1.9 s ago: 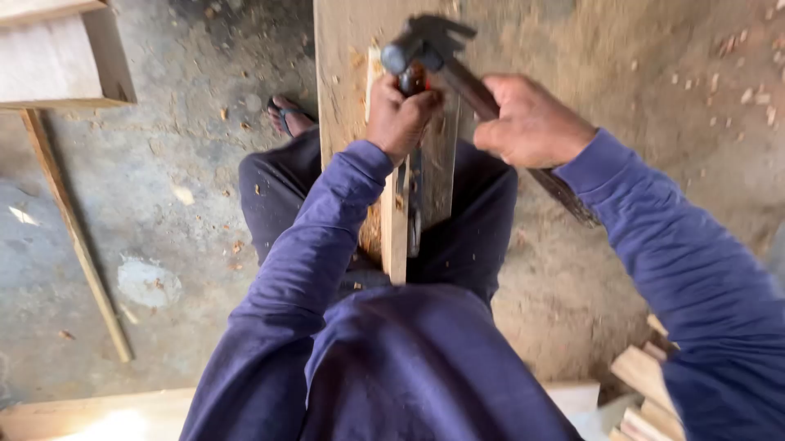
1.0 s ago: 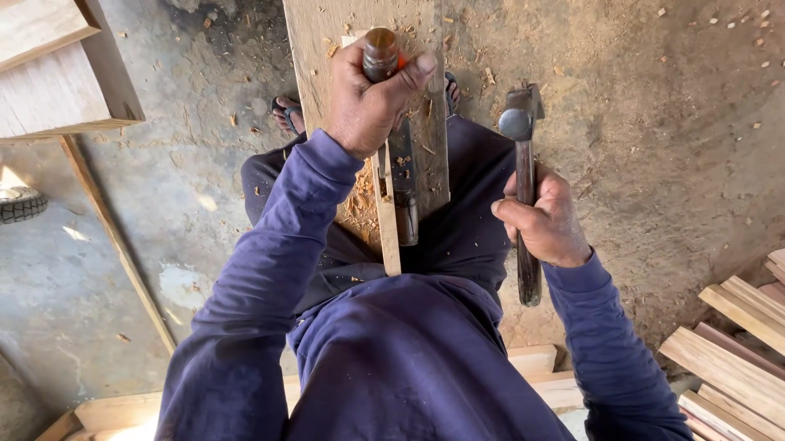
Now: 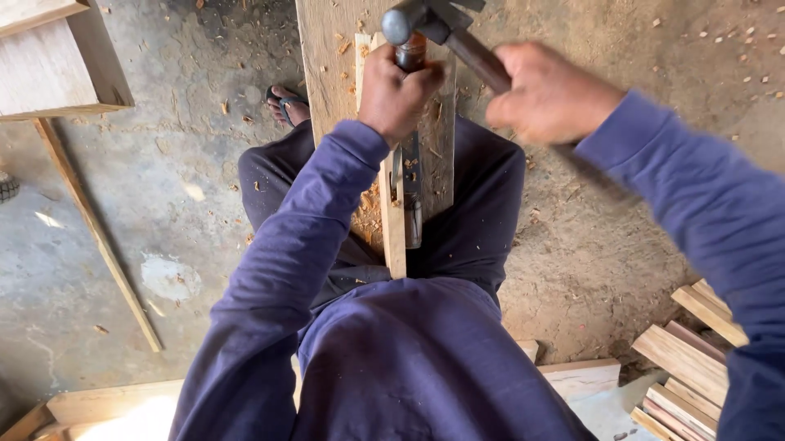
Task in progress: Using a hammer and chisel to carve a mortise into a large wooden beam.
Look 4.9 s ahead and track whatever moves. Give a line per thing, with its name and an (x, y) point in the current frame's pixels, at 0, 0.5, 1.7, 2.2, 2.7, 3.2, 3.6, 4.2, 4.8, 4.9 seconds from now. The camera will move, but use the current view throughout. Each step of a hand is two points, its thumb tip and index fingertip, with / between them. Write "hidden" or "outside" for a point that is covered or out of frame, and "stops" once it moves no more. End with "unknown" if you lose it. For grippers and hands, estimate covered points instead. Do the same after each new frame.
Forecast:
claw hammer: (485, 64) (600, 72) (467, 184) (510, 220) (638, 286) (705, 330) (602, 289) (706, 384) (609, 343) (594, 342)
narrow chisel with orange handle: (410, 61) (400, 54) (359, 232) (399, 213) (502, 261) (502, 256) (497, 266) (489, 282) (492, 233) (478, 285)
left hand: (447, 67)/(432, 72) (437, 58)/(427, 64) (406, 231)/(380, 229) (445, 216)/(418, 211) (549, 287)/(542, 268) (550, 284)/(552, 250) (563, 300)/(541, 267) (528, 313)/(515, 290) (529, 258)/(515, 243) (501, 296)/(496, 285)
right hand: (503, 85)/(509, 78) (552, 61)/(512, 48) (446, 188)/(455, 193) (490, 227)/(491, 225) (646, 307)/(605, 291) (701, 360)/(657, 324) (608, 331)/(604, 311) (670, 378)/(665, 380) (551, 353)/(563, 340) (540, 342)/(557, 335)

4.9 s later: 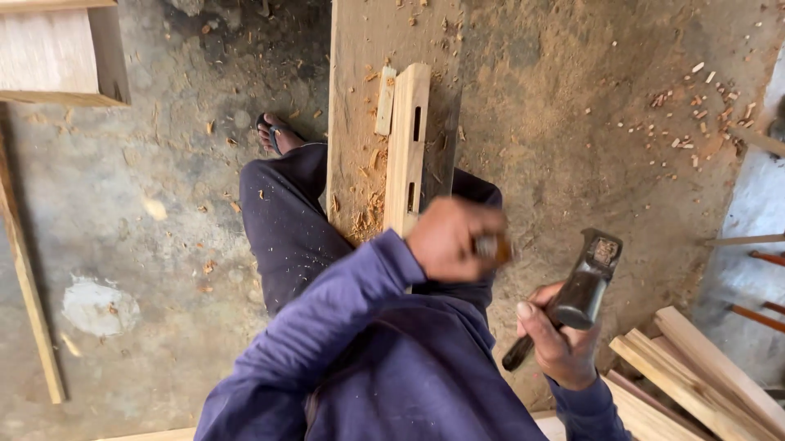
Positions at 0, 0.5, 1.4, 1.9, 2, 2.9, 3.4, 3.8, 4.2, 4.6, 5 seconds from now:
claw hammer: (570, 300) (542, 288) (514, 253) (503, 260) (512, 261) (422, 192) (428, 193) (480, 199) (469, 220) (479, 227) (518, 255)
narrow chisel with orange handle: (476, 245) (401, 171) (439, 201) (456, 215) (457, 151) (370, 185) (374, 213) (373, 206) (438, 255) stops
wide chisel with wooden handle: (420, 223) (420, 223) (420, 223) (420, 223) (420, 223) (420, 223) (429, 226) (486, 241) (520, 306) (636, 410) (691, 335)
left hand: (495, 254)/(492, 242) (433, 179)/(407, 183) (460, 231)/(457, 212) (454, 213)/(451, 198) (459, 173)/(455, 166) (363, 215)/(373, 202) (359, 233)/(355, 227) (355, 200)/(354, 193) (421, 308)/(469, 278) (473, 315)/(493, 282) (449, 166)/(437, 129)
right hand: (525, 307)/(538, 301) (511, 299)/(519, 291) (506, 303)/(520, 249) (504, 293)/(516, 241) (510, 272)/(518, 223) (399, 187)/(421, 189) (411, 194)/(414, 184) (461, 194)/(475, 187) (450, 226)/(461, 211) (459, 226)/(464, 220) (482, 262)/(501, 256)

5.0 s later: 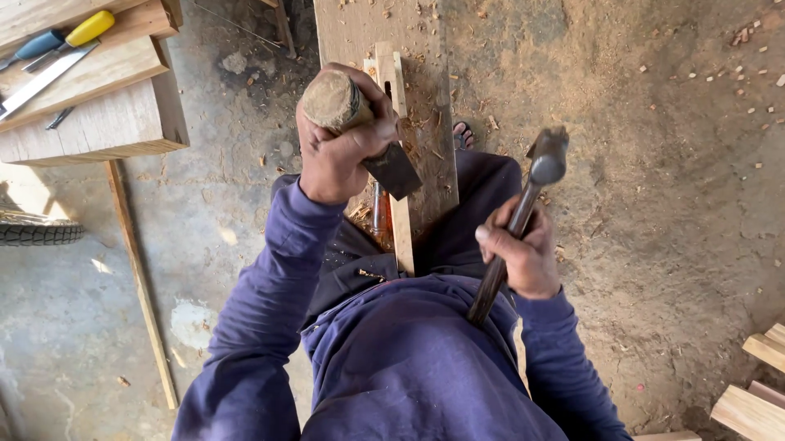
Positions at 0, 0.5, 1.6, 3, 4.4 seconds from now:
claw hammer: (520, 218) (521, 252) (511, 256) (528, 193) (468, 169)
wide chisel with wooden handle: (362, 129) (385, 117) (403, 146) (457, 141) (392, 136)
left hand: (390, 126)/(372, 96) (408, 108)/(386, 44) (459, 148)/(433, 118) (451, 172)/(448, 145) (423, 189)/(426, 158)
right hand: (482, 230)/(503, 223) (483, 273)/(497, 254) (477, 274)/(486, 262) (540, 221)/(510, 216) (468, 217)/(481, 197)

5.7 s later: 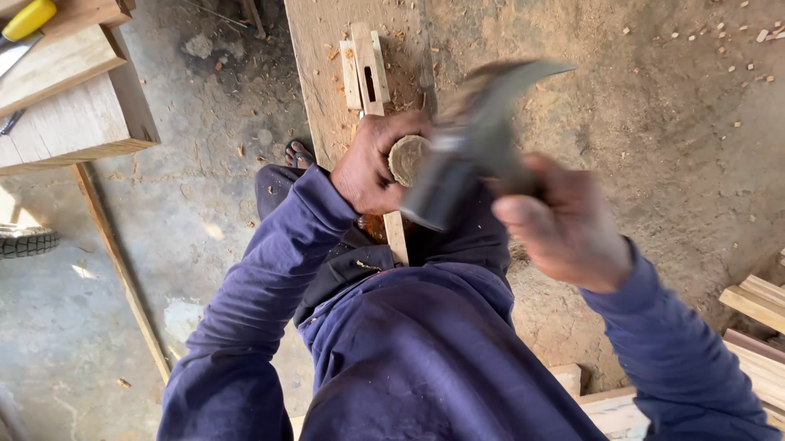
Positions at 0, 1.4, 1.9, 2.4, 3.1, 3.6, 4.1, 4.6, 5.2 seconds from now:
claw hammer: (497, 159) (502, 180) (501, 172) (509, 149) (465, 179) (481, 164) (513, 159) (502, 206) (506, 229)
wide chisel with wooden handle: (407, 163) (397, 118) (409, 127) (396, 138) (398, 174) (389, 110) (407, 173) (328, 62) (336, 137)
left hand: (438, 195)/(437, 138) (439, 140)/(425, 107) (439, 142)/(431, 112) (420, 159)/(422, 114) (423, 194)/(420, 155) (411, 116)/(410, 95) (434, 195)/(430, 158) (368, 47)/(340, 20) (373, 126)/(339, 106)
right hand: (528, 206)/(509, 189) (506, 211)/(487, 199) (507, 202)/(489, 195) (501, 200)/(499, 198) (470, 217)/(480, 226) (489, 198)/(491, 212) (515, 206)/(505, 206) (506, 218)/(485, 229) (521, 244)/(488, 249)

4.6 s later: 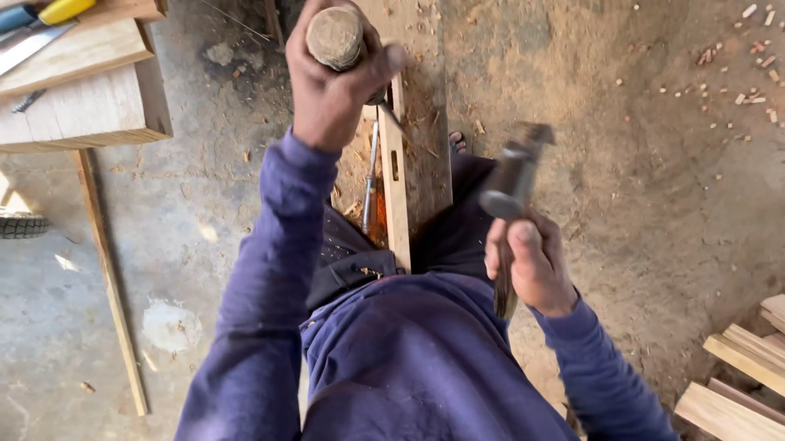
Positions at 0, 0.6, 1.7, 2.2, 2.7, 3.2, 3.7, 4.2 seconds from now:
claw hammer: (509, 214) (510, 239) (499, 243) (491, 173) (438, 168) (491, 156) (454, 160) (449, 163)
wide chisel with wooden handle: (356, 67) (357, 138) (352, 172) (374, 163) (377, 159) (379, 155) (374, 132) (369, 154)
left hand: (394, 56)/(371, 30) (393, 130)/(363, 109) (397, 171)/(369, 151) (415, 163)/(396, 146) (414, 172)/(395, 137) (423, 172)/(408, 137) (410, 157)/(397, 131) (432, 171)/(416, 141)
right hand: (514, 225)/(491, 237) (526, 252)/(491, 258) (509, 258)/(482, 263) (497, 228)/(499, 211) (473, 219)/(499, 207) (482, 219)/(507, 204) (464, 211)/(481, 204) (472, 214)/(483, 207)

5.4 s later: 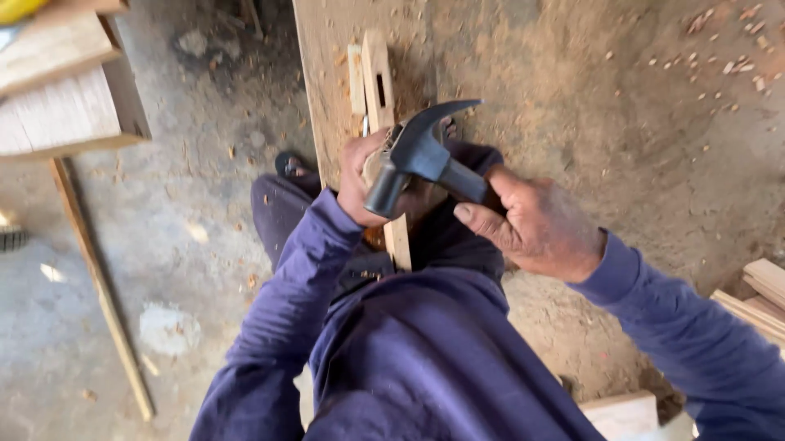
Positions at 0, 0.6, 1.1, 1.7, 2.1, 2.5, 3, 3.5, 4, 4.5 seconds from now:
claw hammer: (448, 172) (483, 176) (475, 187) (471, 180) (477, 187) (450, 170) (444, 165) (459, 193) (542, 266) (541, 254)
wide chisel with wooden handle: (378, 172) (345, 150) (357, 157) (368, 161) (369, 157) (378, 180) (389, 209) (399, 234) (435, 77) (383, 35)
left hand: (410, 170)/(404, 152) (390, 158)/(376, 144) (399, 166)/(384, 152) (400, 167)/(393, 147) (407, 170)/(386, 151) (406, 157)/(395, 142) (419, 170)/(407, 146) (423, 217)/(416, 207) (452, 84)/(450, 99) (389, 45)/(392, 35)
right hand: (461, 220)/(489, 202) (494, 228)/(515, 228) (485, 234)/(502, 232) (484, 233)/(506, 221) (481, 239)/(497, 216) (474, 239)/(488, 208) (462, 210)/(484, 197) (475, 244)/(495, 238) (554, 256)/(529, 271) (550, 255)/(526, 267)

